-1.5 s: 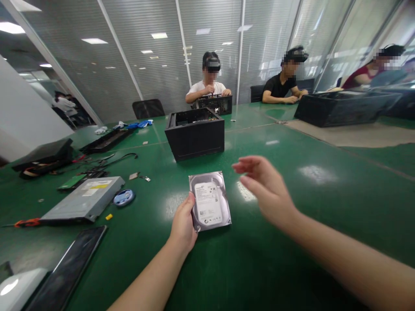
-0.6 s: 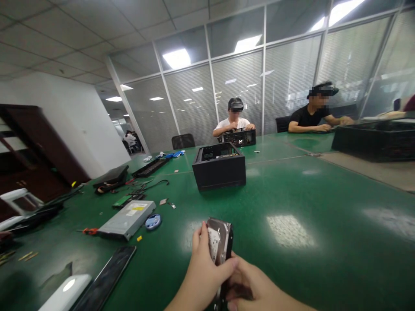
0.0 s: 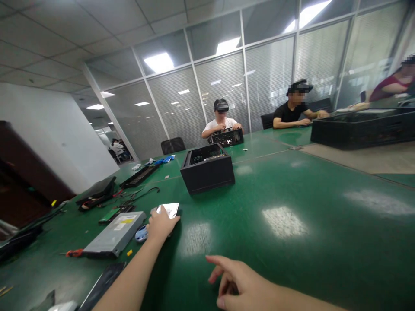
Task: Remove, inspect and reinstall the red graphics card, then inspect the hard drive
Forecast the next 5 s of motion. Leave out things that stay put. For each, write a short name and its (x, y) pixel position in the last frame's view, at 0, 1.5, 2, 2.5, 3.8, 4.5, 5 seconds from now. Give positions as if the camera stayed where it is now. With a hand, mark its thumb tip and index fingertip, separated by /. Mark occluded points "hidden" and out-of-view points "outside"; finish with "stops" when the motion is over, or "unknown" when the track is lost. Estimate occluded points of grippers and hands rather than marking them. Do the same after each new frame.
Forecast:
open black computer case: (207, 168) (209, 185) (244, 277) (269, 280) stops
red graphics card: hidden hidden (204, 231) (233, 219) (237, 216) (231, 203) (235, 207)
left hand: (179, 215)/(164, 207) (210, 190)/(198, 186) outside unknown
right hand: outside/(207, 260) (234, 247)/(231, 236) (223, 226)/(219, 211) (246, 233)/(242, 211) (233, 208)/(232, 212) (236, 198)/(234, 198) (237, 202)/(236, 200)

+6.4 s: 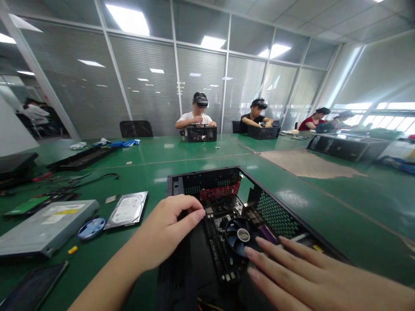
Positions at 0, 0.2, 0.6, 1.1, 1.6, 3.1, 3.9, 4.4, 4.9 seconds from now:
3.5-inch hard drive: (127, 210) (127, 210) (131, 208) (132, 206) (155, 196) (208, 220) stops
open black computer case: (237, 242) (238, 237) (200, 187) (188, 160) stops
left hand: (204, 209)/(204, 218) (158, 180)/(161, 185) (139, 200)/(122, 196) (147, 205)/(124, 200) (159, 197)/(151, 189) (205, 222)/(204, 215) (205, 223)/(204, 215) (204, 222)/(202, 216) (206, 225)/(204, 216)
right hand: (289, 307)/(245, 284) (272, 282)/(234, 264) (212, 201)/(196, 174) (193, 163)/(193, 152) (202, 213)/(204, 193) (215, 217)/(208, 217) (213, 223)/(209, 218) (214, 223)/(210, 218) (215, 219)/(209, 218)

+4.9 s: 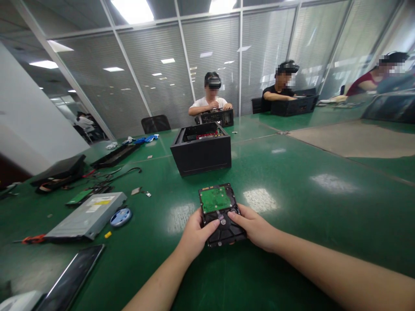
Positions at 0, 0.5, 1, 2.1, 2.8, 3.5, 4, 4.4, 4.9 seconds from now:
left hand: (220, 220)/(217, 209) (219, 223)/(217, 207) (219, 222)/(217, 206) (222, 228)/(215, 202) (225, 230)/(214, 201) (215, 215)/(215, 201) (216, 218)/(215, 201) (216, 217)/(216, 203) (217, 222)/(217, 209)
right hand: (229, 214)/(223, 212) (228, 222)/(222, 214) (229, 221)/(223, 213) (229, 231)/(222, 209) (230, 223)/(224, 212) (230, 215)/(224, 211) (231, 217)/(224, 211) (231, 217)/(223, 211) (230, 222)/(227, 223)

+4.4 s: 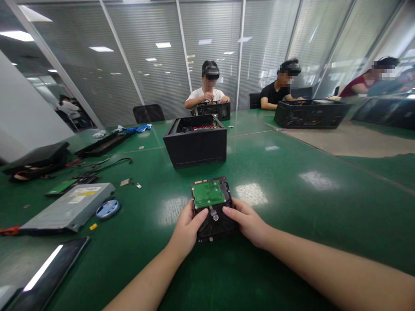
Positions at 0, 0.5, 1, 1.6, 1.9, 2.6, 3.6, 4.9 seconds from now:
3.5-inch hard drive: (214, 208) (216, 215) (218, 214) (215, 215) (215, 215) (221, 220) (197, 211) (199, 214)
left hand: (207, 210)/(208, 196) (209, 215)/(209, 202) (212, 219)/(210, 202) (202, 209)/(208, 197) (201, 206)/(208, 198) (207, 222)/(215, 212) (175, 205)/(212, 198) (184, 207)/(207, 195)
right hand: (223, 210)/(215, 205) (222, 216)/(218, 216) (219, 218)/(215, 210) (225, 206)/(217, 210) (224, 206)/(217, 212) (227, 209)/(223, 217) (221, 287)/(198, 229) (218, 240)/(212, 206)

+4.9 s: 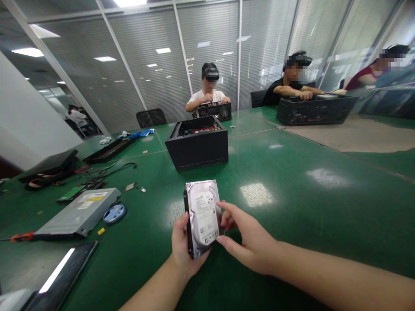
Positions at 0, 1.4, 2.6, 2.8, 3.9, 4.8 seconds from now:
3.5-inch hard drive: (203, 217) (214, 226) (222, 226) (223, 223) (232, 221) (236, 219)
left hand: (188, 211)/(210, 197) (212, 263)/(200, 205) (232, 256)/(199, 207) (236, 255)/(203, 203) (219, 228)/(221, 205) (217, 230)/(228, 217)
right hand: (222, 243)/(216, 209) (227, 268)/(217, 205) (228, 255)/(216, 205) (226, 260)/(213, 208) (233, 208)/(228, 205) (242, 215)/(228, 198)

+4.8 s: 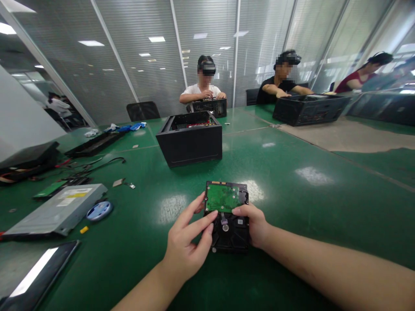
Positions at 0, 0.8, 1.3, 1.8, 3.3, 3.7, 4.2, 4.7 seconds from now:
3.5-inch hard drive: (227, 216) (227, 217) (227, 216) (227, 216) (223, 225) stops
left hand: (208, 227)/(219, 214) (205, 228)/(214, 213) (205, 227)/(215, 214) (205, 227)/(215, 213) (209, 219)/(205, 201) (211, 219)/(205, 203) stops
right hand: (233, 212)/(220, 194) (234, 214)/(222, 198) (234, 215)/(222, 199) (234, 214)/(221, 196) (228, 216)/(225, 207) stops

